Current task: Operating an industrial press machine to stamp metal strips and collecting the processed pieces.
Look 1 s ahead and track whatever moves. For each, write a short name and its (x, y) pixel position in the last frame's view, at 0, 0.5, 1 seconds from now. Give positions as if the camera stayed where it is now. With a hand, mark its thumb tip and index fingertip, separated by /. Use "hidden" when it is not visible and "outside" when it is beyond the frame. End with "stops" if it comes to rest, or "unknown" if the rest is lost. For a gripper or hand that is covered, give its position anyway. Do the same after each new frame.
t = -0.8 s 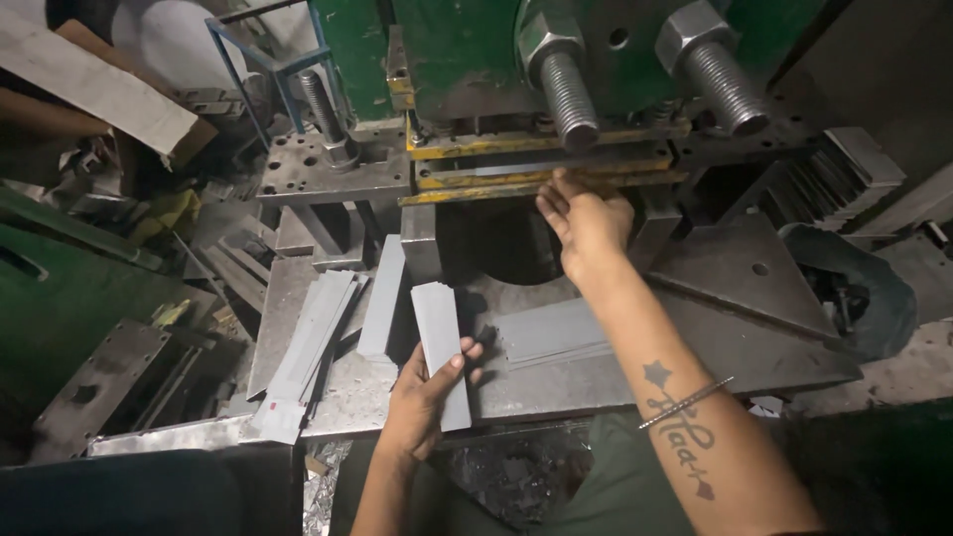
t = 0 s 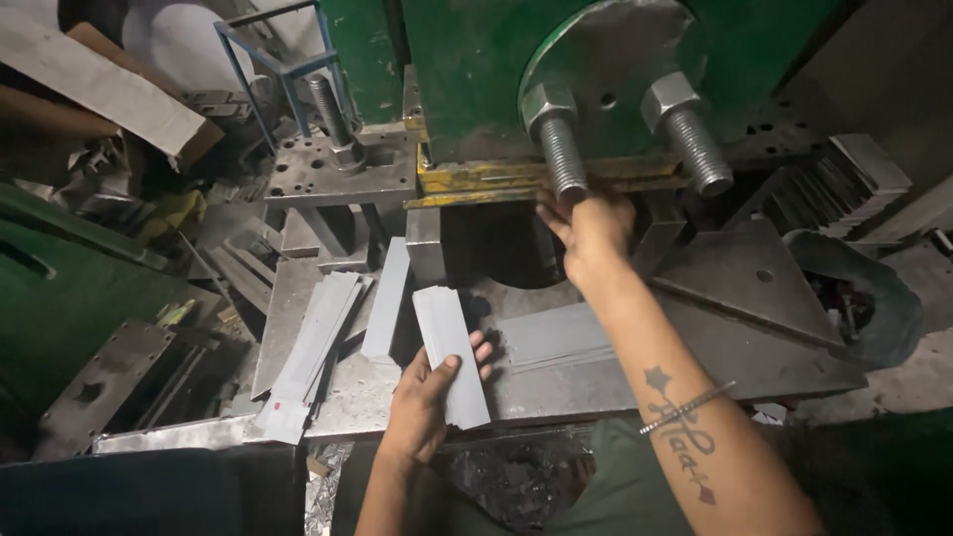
single grey metal strip: (558, 262) (567, 317) (565, 318)
right hand: (572, 192)/(570, 174) (582, 332)/(578, 326) (482, 358)/(486, 350)

